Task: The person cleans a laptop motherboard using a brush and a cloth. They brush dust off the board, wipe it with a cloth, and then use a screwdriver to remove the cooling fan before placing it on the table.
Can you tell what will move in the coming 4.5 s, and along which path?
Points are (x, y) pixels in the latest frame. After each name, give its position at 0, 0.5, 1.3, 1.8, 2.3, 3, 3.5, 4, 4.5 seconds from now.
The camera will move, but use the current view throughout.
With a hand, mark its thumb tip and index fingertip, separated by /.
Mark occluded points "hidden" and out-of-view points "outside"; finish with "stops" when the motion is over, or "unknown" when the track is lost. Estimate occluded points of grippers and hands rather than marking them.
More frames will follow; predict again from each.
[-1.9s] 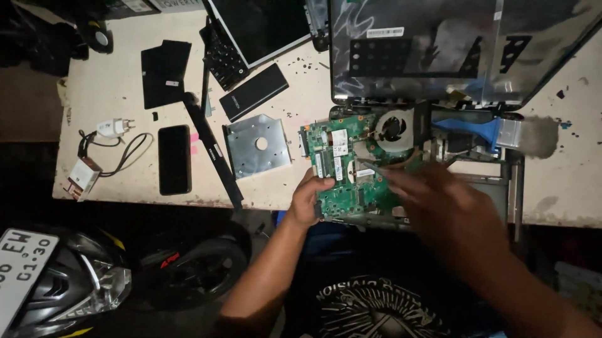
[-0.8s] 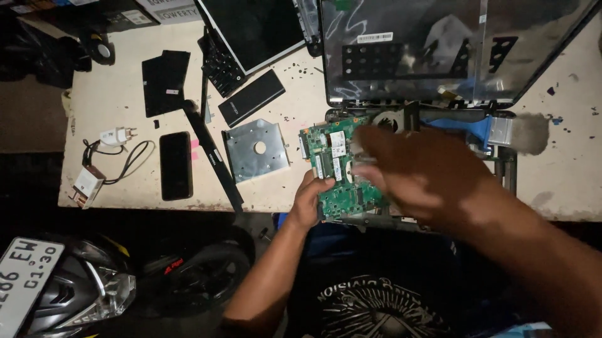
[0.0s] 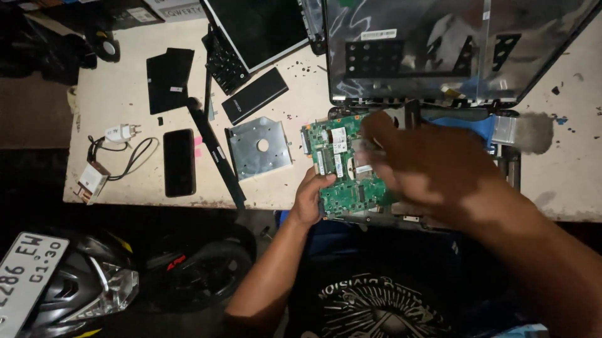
cooling fan with copper heat pipe: (397, 116) (398, 118) (393, 118) (384, 128) (386, 131) (382, 123) (375, 129) (380, 138) (378, 145)
slim metal screwdriver: (369, 147) (372, 150) (374, 152) (393, 159) (399, 159) (392, 153) (386, 148) stops
left hand: (327, 182)/(334, 176) (328, 179)/(333, 165) (324, 180)/(330, 172) (323, 185)/(328, 178) (325, 190)/(327, 181) (323, 190)/(328, 183) (321, 194)/(326, 184) (324, 187)/(330, 184) (322, 184)/(331, 181)
right hand: (366, 175)/(374, 149) (358, 164)/(370, 141) (374, 170)/(378, 153) (418, 177)/(400, 176) (408, 174)/(398, 154) (381, 158)/(390, 163) (390, 159)/(391, 147) (378, 154)/(386, 136) (389, 164)/(387, 150)

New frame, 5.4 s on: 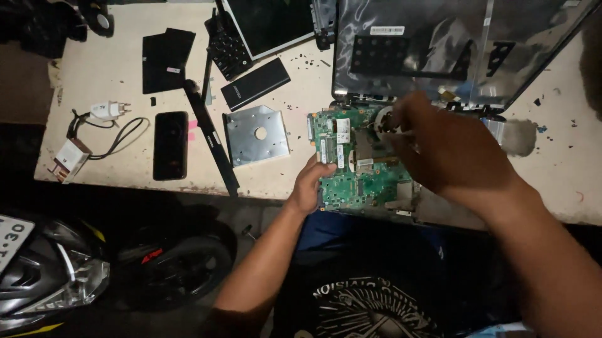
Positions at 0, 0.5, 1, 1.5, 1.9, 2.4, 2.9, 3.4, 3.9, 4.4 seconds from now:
green laptop motherboard: (367, 166) (381, 163) (360, 131) stops
cooling fan with copper heat pipe: (384, 122) (403, 131) (396, 123) stops
slim metal screwdriver: (397, 133) (416, 115) (406, 117) (389, 122) (391, 130) (394, 144) (397, 158) (383, 164) (381, 160) (390, 168)
left hand: (327, 166)/(335, 165) (343, 147)/(338, 125) (354, 139)/(328, 160) (368, 136)/(366, 125) (381, 143)/(378, 128) (355, 155)/(364, 142) (351, 155)/(361, 145) (379, 169)/(386, 159) (371, 171)/(379, 158) (379, 174)/(384, 163)
right hand: (390, 143)/(400, 125) (396, 117)/(418, 95) (393, 124)/(400, 100) (379, 134)/(390, 120) (378, 142)/(378, 131) (415, 134)/(413, 128) (395, 147)/(399, 145) (388, 170)/(378, 164) (378, 181)/(391, 162) (387, 180)/(384, 171)

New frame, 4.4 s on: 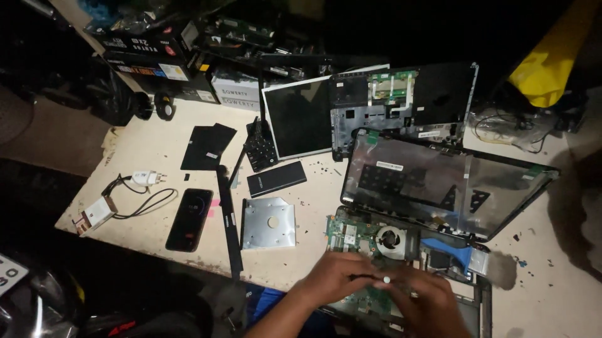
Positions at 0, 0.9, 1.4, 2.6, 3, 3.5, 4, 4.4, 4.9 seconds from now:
slim metal screwdriver: (385, 279) hidden hidden hidden hidden hidden (388, 277) (405, 282) (393, 281)
left hand: (375, 281)/(380, 272) (377, 284)/(380, 273) (369, 280)/(371, 278) (366, 282)/(365, 280) (371, 280)/(373, 273) (367, 282)/(372, 271) (369, 276)/(369, 274) (367, 278)/(371, 268) (358, 276)/(366, 260)
right hand: (382, 290)/(379, 280) (374, 278)/(367, 259) (377, 276)/(368, 269) (379, 276)/(367, 246) (385, 287)/(369, 250) (384, 289)/(373, 276) (403, 287)/(408, 288) (425, 285)/(429, 287) (404, 292)/(406, 279)

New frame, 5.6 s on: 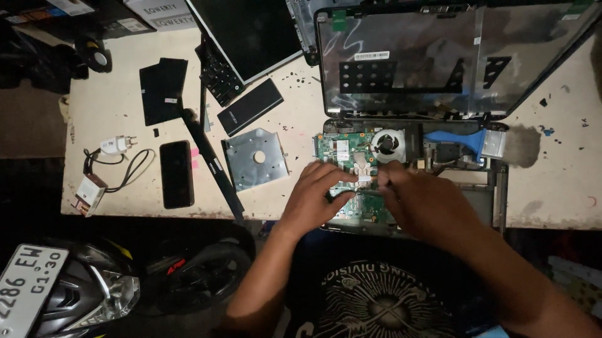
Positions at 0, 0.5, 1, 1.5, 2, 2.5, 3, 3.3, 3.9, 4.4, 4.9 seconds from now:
slim metal screwdriver: (374, 192) (362, 191) hidden hidden hidden hidden hidden hidden hidden hidden hidden
left hand: (352, 195)/(357, 182) (354, 196)/(358, 184) (331, 202)/(350, 185) (348, 195)/(348, 192) (353, 196)/(349, 192) (355, 198)/(350, 190) (358, 199)/(351, 189) (356, 197)/(353, 190) (356, 196)/(352, 187) (349, 193)/(344, 190) (354, 193)/(347, 189)
right hand: (385, 194)/(389, 188) (371, 197)/(369, 190) (350, 206)/(335, 206) (364, 199)/(335, 196) (366, 200)/(341, 196) (355, 206)/(343, 195) (357, 198)/(338, 193) (365, 197)/(340, 190) (368, 204)/(348, 192) (359, 197)/(338, 200) (377, 204)/(342, 190)

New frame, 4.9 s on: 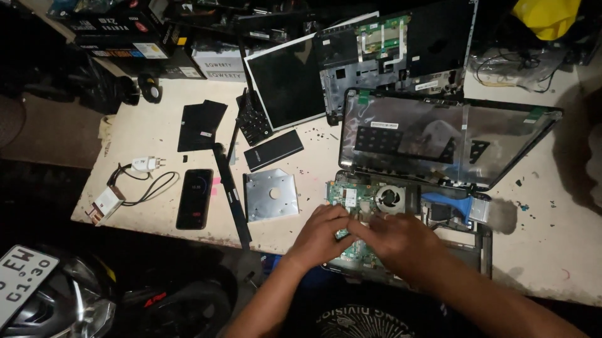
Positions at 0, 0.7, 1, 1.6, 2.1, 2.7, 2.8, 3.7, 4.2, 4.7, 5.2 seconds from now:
cooling fan with copper heat pipe: (389, 199) (389, 199) (389, 199) (389, 199) (392, 196) (390, 190) (394, 192) (398, 205) (381, 220) (376, 207) (369, 190)
slim metal screwdriver: hidden hidden (387, 223) (401, 215) (443, 216) (423, 200) (426, 202) (447, 207) (439, 214) (431, 220) (420, 213)
left hand: (358, 234)/(352, 230) (360, 234)/(359, 231) (360, 231)/(358, 232) (362, 229)/(360, 231) (360, 227)/(360, 224) (359, 217)/(362, 210) (354, 215)/(356, 203) (363, 214)/(361, 189) (355, 223)/(363, 215) (343, 203)/(345, 196) (339, 191)/(339, 187)
right hand: (378, 245)/(351, 227) (393, 255)/(368, 235) (398, 230)/(380, 218) (409, 223)/(398, 207) (433, 212)/(433, 193) (411, 200)/(414, 194) (415, 202)/(421, 197) (425, 208)/(425, 199) (409, 236)/(405, 222) (411, 215)/(411, 205) (405, 216)/(407, 202)

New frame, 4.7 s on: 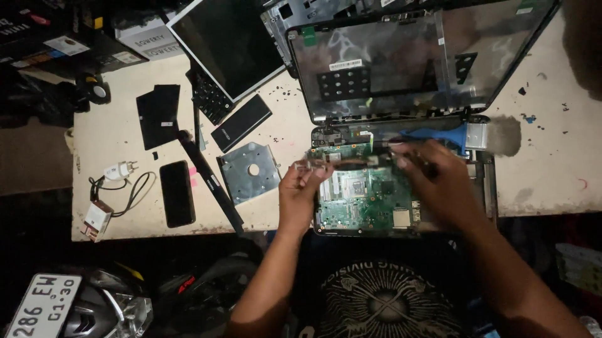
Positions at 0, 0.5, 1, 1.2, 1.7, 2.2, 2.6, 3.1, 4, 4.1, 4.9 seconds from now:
cooling fan with copper heat pipe: (362, 162) (353, 144) (353, 144) (354, 141) (352, 137) (354, 139) (364, 146) (371, 160) (368, 158) stops
slim metal screwdriver: (421, 166) (408, 160) (404, 163) (400, 161) (400, 165) (404, 164) (418, 157) (429, 162) (437, 158) (435, 157) (421, 159)
left hand: (323, 168)/(324, 161) (317, 155)/(317, 150) (321, 157)/(319, 149) (322, 158)/(319, 148) (321, 157)/(316, 147) (322, 157)/(319, 147) (331, 163)/(331, 153) (333, 172)/(344, 166) (333, 175)/(343, 170) (333, 175)/(341, 171) (326, 164)/(334, 158)
right hand: (397, 166)/(397, 153) (392, 168)/(393, 150) (389, 169)/(386, 154) (390, 171)/(389, 156) (391, 174)/(389, 158) (393, 171)/(392, 157) (398, 166)/(407, 137) (401, 165)/(393, 148) (409, 155)/(395, 153) (408, 154)/(396, 155) (389, 166)/(385, 148)

